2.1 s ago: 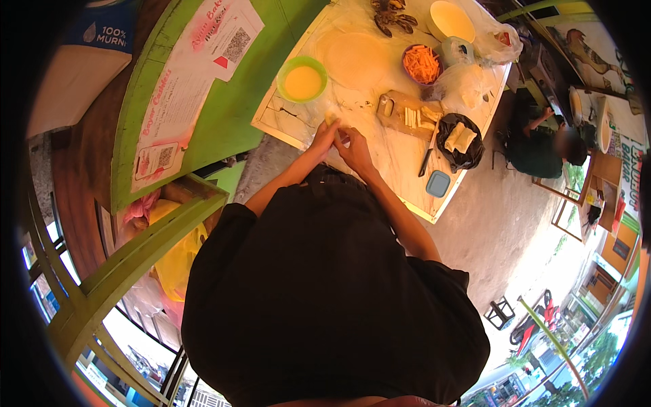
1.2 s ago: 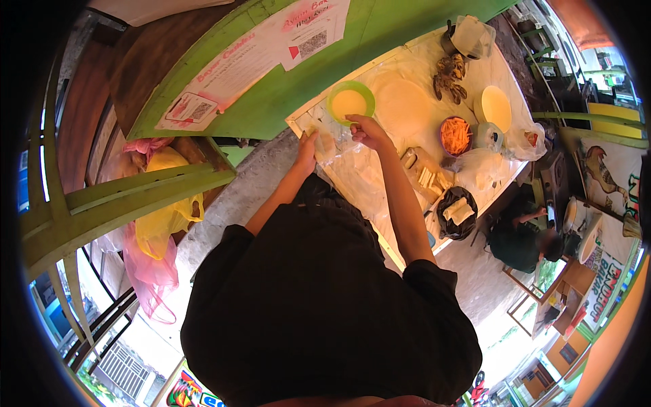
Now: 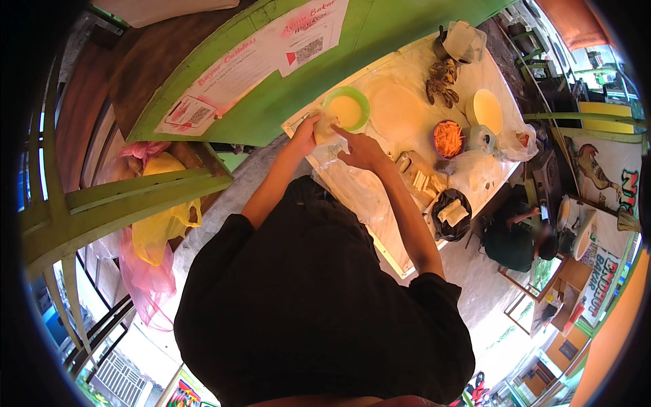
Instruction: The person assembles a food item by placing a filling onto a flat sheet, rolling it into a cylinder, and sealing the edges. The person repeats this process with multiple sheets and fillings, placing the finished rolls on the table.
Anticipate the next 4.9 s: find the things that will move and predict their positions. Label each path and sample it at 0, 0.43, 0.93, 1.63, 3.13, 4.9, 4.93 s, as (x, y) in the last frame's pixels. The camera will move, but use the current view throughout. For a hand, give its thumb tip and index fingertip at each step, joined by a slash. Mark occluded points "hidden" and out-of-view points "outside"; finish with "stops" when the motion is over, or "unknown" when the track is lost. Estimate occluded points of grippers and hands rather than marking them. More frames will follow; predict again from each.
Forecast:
pale yellow spring roll: (325, 128) (327, 128) (329, 123) (314, 131) (345, 135) (316, 142) (315, 142)
left hand: (320, 114)/(329, 113) (320, 114)/(331, 113) (320, 109)/(331, 107) (305, 117)/(315, 114) (346, 118)/(353, 117) (311, 128)/(322, 125) (311, 128)/(322, 125)
right hand: (342, 157)/(334, 128) (346, 156)/(342, 124) (344, 156)/(341, 123) (348, 128)/(338, 121) (365, 146)/(364, 117) (345, 136)/(341, 128) (346, 135)/(340, 126)

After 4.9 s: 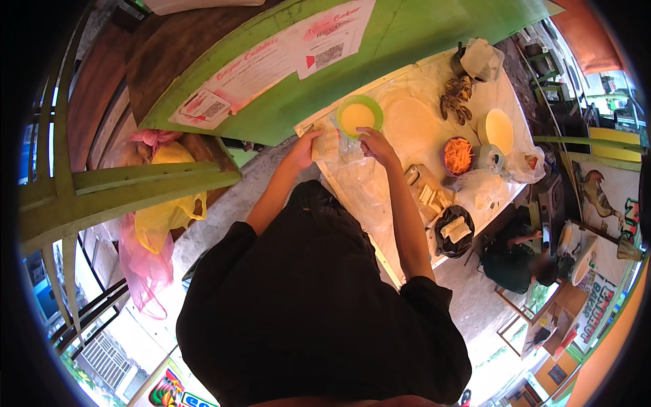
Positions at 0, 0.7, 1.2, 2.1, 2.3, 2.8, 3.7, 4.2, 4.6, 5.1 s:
pale yellow spring roll: (325, 143) (352, 137) (351, 140) (352, 128) (344, 122) (321, 123) (353, 113) (364, 125) (372, 135) (375, 133)
left hand: (323, 130)/(334, 128) (353, 125)/(360, 120) (353, 128)/(361, 124) (350, 113)/(362, 112) (339, 109)/(351, 106) (314, 110)/(322, 105) (344, 98)/(356, 96) (362, 110)/(371, 107) (373, 121)/(374, 114) (380, 122)/(378, 111)
right hand: (357, 139)/(352, 130) (370, 139)/(367, 114) (373, 140)/(370, 116) (358, 169)/(357, 145) (363, 158)/(364, 137) (351, 133)/(345, 127) (365, 153)/(372, 130) (402, 141)/(393, 123) (409, 137)/(395, 116) (403, 138)/(399, 117)

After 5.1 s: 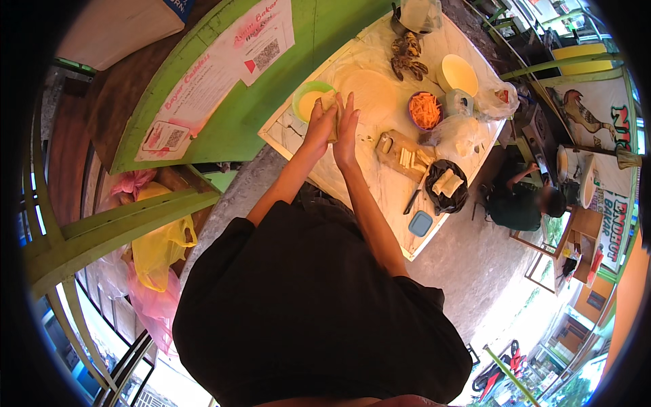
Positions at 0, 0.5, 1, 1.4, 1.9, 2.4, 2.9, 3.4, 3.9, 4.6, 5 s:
pale yellow spring roll: (332, 115) (337, 111) (345, 122) (341, 121) (349, 137) (346, 142) (342, 144) (346, 144) (350, 141) (348, 141) (342, 141)
left hand: (334, 103)/(330, 95) (322, 95)/(330, 92) (336, 106)/(350, 103) (331, 108)/(343, 105) (356, 122)/(364, 112) (351, 132)/(366, 122) (351, 133)/(363, 120) (353, 129)/(365, 119) (356, 128)/(368, 118) (346, 114)/(363, 117) (334, 116)/(347, 120)
right hand: (358, 109)/(351, 92) (329, 122)/(353, 93) (354, 119)/(367, 105) (339, 127)/(358, 107) (363, 132)/(373, 110) (371, 128)/(381, 108) (359, 138)/(371, 108) (368, 139)/(370, 111) (366, 139)/(376, 107) (362, 140)/(368, 106) (362, 131)/(369, 105)

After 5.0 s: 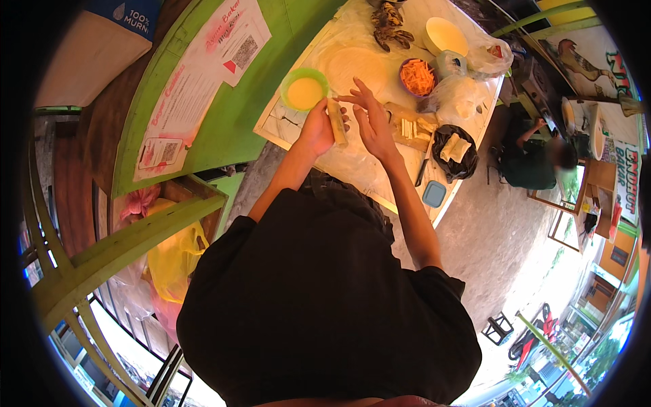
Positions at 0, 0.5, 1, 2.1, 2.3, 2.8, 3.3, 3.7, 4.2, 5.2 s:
pale yellow spring roll: (337, 122) (307, 118) (314, 111) (363, 162) (370, 164) (372, 167) (410, 148) (447, 147) stops
left hand: (324, 98)/(338, 100) (289, 111)/(296, 107) (298, 106)/(310, 98) (354, 155)/(359, 146) (366, 155)/(371, 144) (371, 152)/(365, 141) (378, 147)/(369, 140) (366, 148)/(363, 146) (355, 145)/(354, 146) (349, 150)/(347, 152)
right hand: (353, 107)/(355, 80) (316, 132)/(330, 104) (322, 125)/(334, 95) (364, 166)/(380, 145) (366, 168)/(384, 145) (369, 165)/(383, 136) (412, 144)/(430, 125) (449, 142)/(470, 130) (455, 143)/(469, 129) (433, 154)/(450, 134)

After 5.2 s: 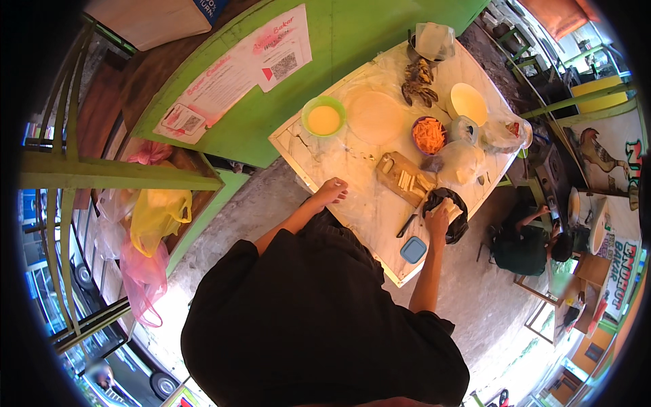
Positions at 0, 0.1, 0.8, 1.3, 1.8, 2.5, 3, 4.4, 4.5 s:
stack of round spring roll wrappers: (375, 117) (375, 117) (375, 117) (375, 117) (375, 117) (376, 113) (376, 120) (340, 135) (339, 136)
left hand: (347, 184)/(345, 186) (348, 184)/(346, 186) (339, 184)/(339, 185) (320, 173)/(322, 177) (310, 177)/(313, 181) (312, 168)/(315, 172) (312, 165)/(316, 169) (317, 128)/(337, 128) (310, 124)/(334, 123)
right hand: (426, 213)/(448, 197) (426, 213)/(448, 197) (395, 181)/(398, 173) (375, 148)/(374, 138) (367, 129)/(363, 117) (367, 119)/(369, 98) (383, 119)/(404, 96) (357, 138)/(386, 124) (363, 138)/(388, 123)

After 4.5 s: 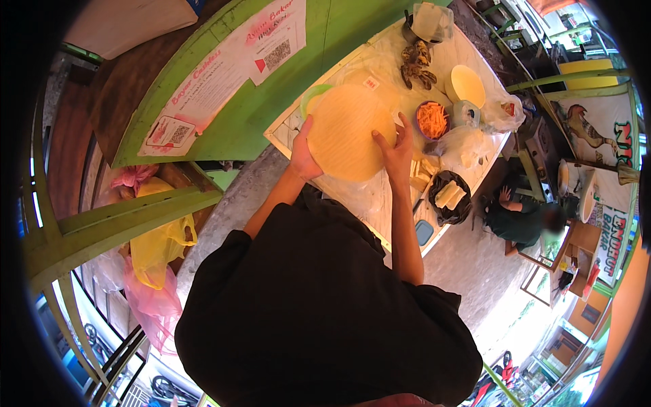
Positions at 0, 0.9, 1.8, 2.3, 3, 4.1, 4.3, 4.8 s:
stack of round spring roll wrappers: (351, 133) (328, 147) (329, 156) (330, 154) (331, 166) (318, 171) stops
right hand: (375, 132)/(397, 114) (361, 135)/(376, 109) (357, 132)/(371, 112) (351, 135)/(362, 112) (349, 139)/(363, 116) (332, 146)/(354, 112) (330, 148)/(349, 114) (329, 149)/(342, 121)

